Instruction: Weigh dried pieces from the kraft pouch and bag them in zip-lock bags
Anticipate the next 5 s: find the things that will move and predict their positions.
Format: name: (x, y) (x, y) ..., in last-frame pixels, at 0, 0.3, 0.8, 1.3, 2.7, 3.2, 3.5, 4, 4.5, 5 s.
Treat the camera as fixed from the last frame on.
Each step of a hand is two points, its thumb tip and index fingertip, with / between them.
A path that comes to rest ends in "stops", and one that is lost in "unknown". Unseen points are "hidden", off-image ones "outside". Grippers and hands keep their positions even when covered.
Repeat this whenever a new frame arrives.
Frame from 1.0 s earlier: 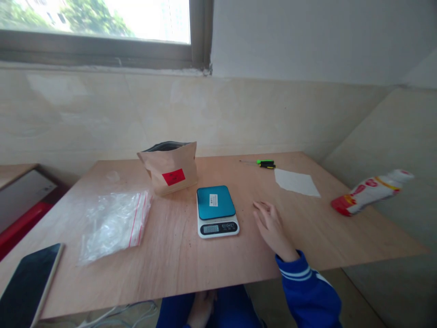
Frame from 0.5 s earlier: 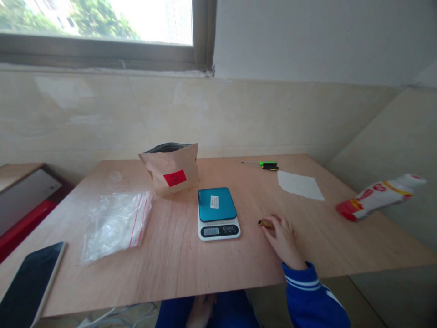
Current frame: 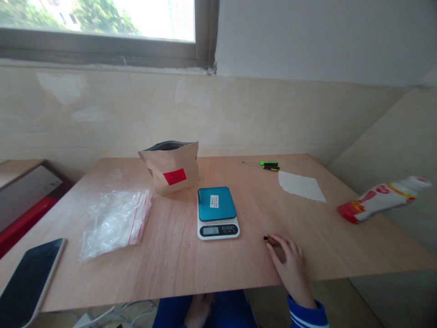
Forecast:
dried brown piece: (270, 240) (271, 240) (245, 210) (219, 200) stops
dried brown piece: hidden hidden hidden hidden hidden hidden hidden hidden (173, 135) (206, 205)
right hand: (270, 244)/(269, 237) (270, 244)/(269, 237) (245, 214)/(241, 207) (233, 207)/(228, 198) (175, 172)/(170, 166) (170, 162)/(169, 162) (171, 160)/(168, 159) (169, 160)/(165, 160) (179, 132)/(176, 130) (206, 196)/(199, 195)

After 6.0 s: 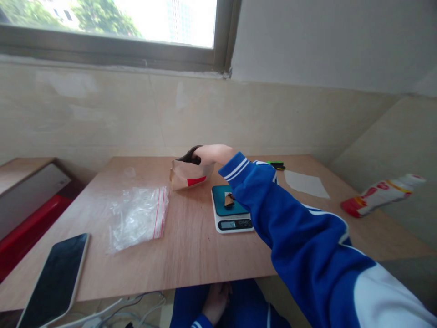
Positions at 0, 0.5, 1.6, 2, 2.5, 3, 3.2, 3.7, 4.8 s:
kraft pouch with red label: (190, 171) (191, 172) (191, 166) (191, 166) (191, 166) (191, 176) (190, 179) (192, 180) (199, 186)
left hand: (225, 283)/(230, 291) (226, 283)/(230, 291) (226, 284)/(230, 293) (227, 286)/(231, 294) (229, 290)/(233, 297) (234, 301)/(241, 307) (238, 305)/(245, 311) (191, 240)/(188, 225) (192, 200)/(188, 189)
right hand: (201, 169)/(193, 164) (201, 163)/(196, 162) (236, 183)/(232, 183) (239, 183)/(234, 183) (200, 146)/(189, 151) (202, 174)/(198, 172) (199, 176)/(200, 174) (202, 182)/(201, 180) (215, 192)/(202, 186)

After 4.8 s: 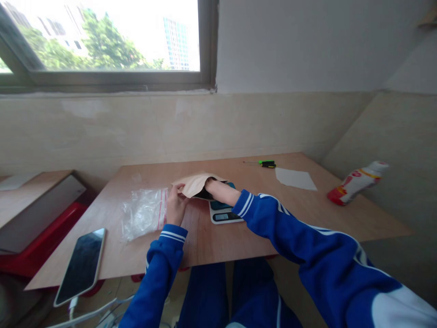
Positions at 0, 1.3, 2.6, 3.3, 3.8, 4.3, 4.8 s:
kraft pouch with red label: (195, 185) (191, 174) (198, 186) (198, 186) (198, 185) (190, 171) (190, 172)
left hand: (189, 196)/(185, 187) (184, 178)/(176, 176) (184, 201)/(186, 190) (185, 204)/(189, 189) (185, 201)/(187, 189) (182, 179)/(177, 176) (182, 179)/(176, 177)
right hand: (208, 188)/(197, 184) (239, 197)/(237, 194) (245, 206)/(235, 205) (215, 188)/(208, 184) (213, 188)/(209, 187) (219, 186)/(217, 184) (219, 184)/(217, 184)

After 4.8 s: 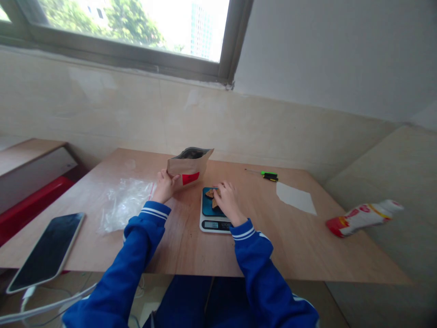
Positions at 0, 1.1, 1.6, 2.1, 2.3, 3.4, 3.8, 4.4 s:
kraft pouch with red label: (188, 169) (193, 183) stops
dried brown piece: hidden hidden hidden (207, 191) (211, 189) (224, 187) stops
left hand: (177, 176)/(171, 172) (175, 197)/(181, 186) stops
right hand: (215, 189)/(213, 188) (205, 191)/(198, 183) unknown

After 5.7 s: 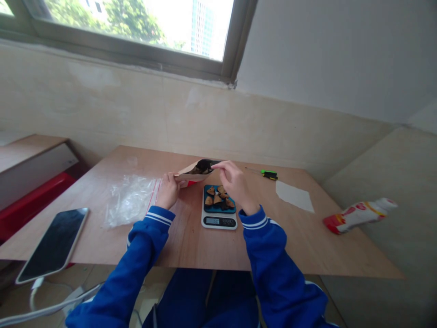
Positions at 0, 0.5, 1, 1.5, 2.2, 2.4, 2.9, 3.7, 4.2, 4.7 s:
kraft pouch with red label: (194, 173) (194, 180) (193, 179) (179, 162) (185, 166) stops
clear zip-lock bag: hidden hidden hidden hidden hidden (143, 199) (156, 205) (191, 233) (208, 237) (214, 227)
left hand: (180, 182)/(178, 175) (177, 192)/(182, 183) (178, 190)/(181, 181) (172, 164)/(165, 163) (158, 205)/(154, 198) (154, 203)/(153, 203) (169, 206)/(165, 210) (212, 229)/(210, 235) (208, 240)/(203, 251) (227, 265)/(214, 218)
right hand: (221, 171)/(212, 169) (213, 184)/(203, 183) (211, 185)/(201, 185) (250, 211)/(242, 208) (263, 232)/(255, 228) (260, 233)/(252, 229) (241, 230)/(231, 225) (212, 233)/(209, 227) (232, 222)/(228, 222) (234, 217)/(231, 219)

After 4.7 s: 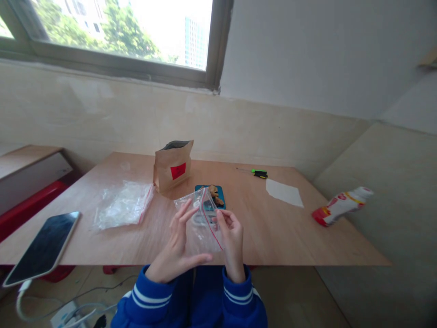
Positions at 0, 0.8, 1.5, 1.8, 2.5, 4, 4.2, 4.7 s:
clear zip-lock bag: (199, 220) (184, 193) (186, 200) (188, 201) (182, 201) (178, 200) (180, 200) (186, 200)
dried brown piece: (219, 201) (219, 198) (219, 195) (195, 192) hidden hidden hidden hidden
left hand: (210, 253)/(197, 209) (188, 204)/(178, 184) (186, 210)/(180, 192) (188, 211)/(181, 192) (180, 211)/(175, 193) (175, 208)/(172, 192) (175, 209)/(173, 193) (183, 210)/(180, 192)
right hand: (218, 209)/(216, 212) (212, 203)/(212, 189) (216, 195)/(219, 186) (204, 185)/(205, 173) (210, 200)/(209, 195) (198, 202)/(195, 198) (201, 200)/(200, 198) (216, 188)/(215, 188)

